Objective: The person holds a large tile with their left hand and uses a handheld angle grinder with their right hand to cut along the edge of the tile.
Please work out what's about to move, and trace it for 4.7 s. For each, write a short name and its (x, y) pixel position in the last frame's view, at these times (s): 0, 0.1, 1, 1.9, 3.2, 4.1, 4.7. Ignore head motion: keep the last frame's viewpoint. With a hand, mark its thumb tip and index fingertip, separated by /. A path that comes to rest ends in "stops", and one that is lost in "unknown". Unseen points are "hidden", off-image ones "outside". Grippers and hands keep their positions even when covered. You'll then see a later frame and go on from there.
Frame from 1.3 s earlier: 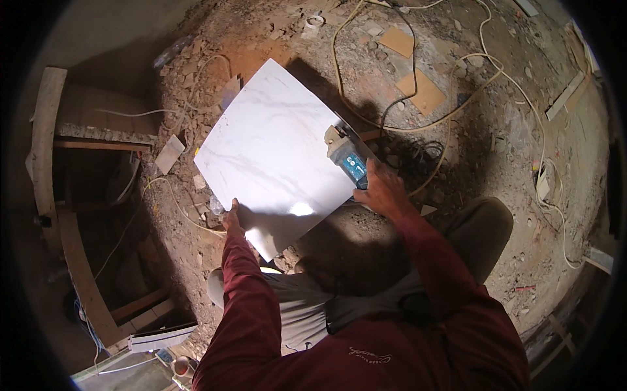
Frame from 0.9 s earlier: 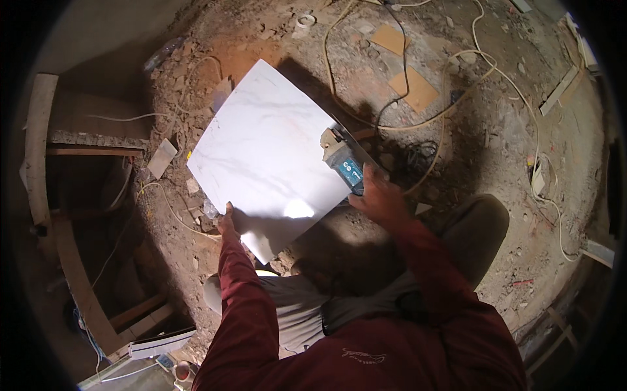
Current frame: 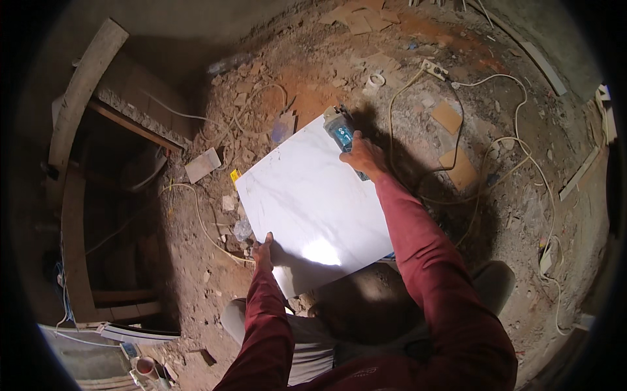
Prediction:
blue angle grinder: (341, 134) (340, 133) (349, 150) (362, 172) (372, 189) (377, 197) (381, 204)
right hand: (345, 156)/(359, 137) (344, 154)/(357, 136) (353, 174)/(365, 155) (365, 199)/(380, 174) (377, 218)/(391, 192) (381, 226)/(396, 200) (386, 232)/(400, 207)

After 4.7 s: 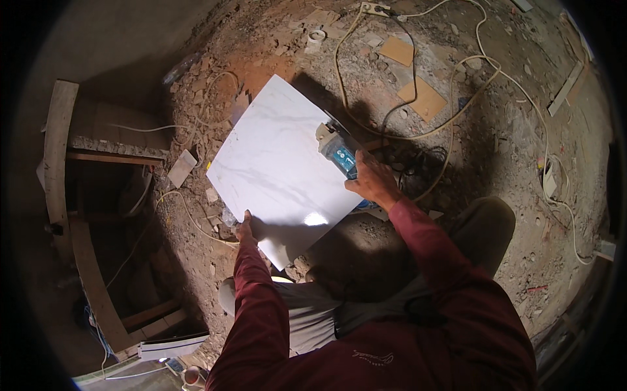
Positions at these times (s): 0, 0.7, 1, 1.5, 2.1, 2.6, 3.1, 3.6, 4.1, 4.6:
blue angle grinder: (339, 154) (351, 165) (365, 162) (411, 116) (434, 105) (428, 120) (443, 98) (412, 77) (380, 82) (381, 90)
large white marble-look tile: (281, 174) (283, 173) (288, 169) stops
left hand: (247, 209)/(241, 219) (247, 209)/(243, 221) (251, 208)/(245, 220) (262, 204)/(251, 213) (303, 183)/(311, 184) (399, 110)/(428, 122) (315, 185)/(318, 176) (241, 233)/(237, 230) (237, 251)/(232, 250) (245, 245)/(240, 243)
right hand: (351, 182)/(361, 153) (364, 194)/(374, 164) (374, 194)/(390, 163) (411, 146)/(412, 132) (462, 127)/(414, 115) (456, 145)/(422, 161) (452, 132)/(444, 113) (433, 104)/(436, 80) (399, 100)/(399, 87) (401, 111)/(402, 88)

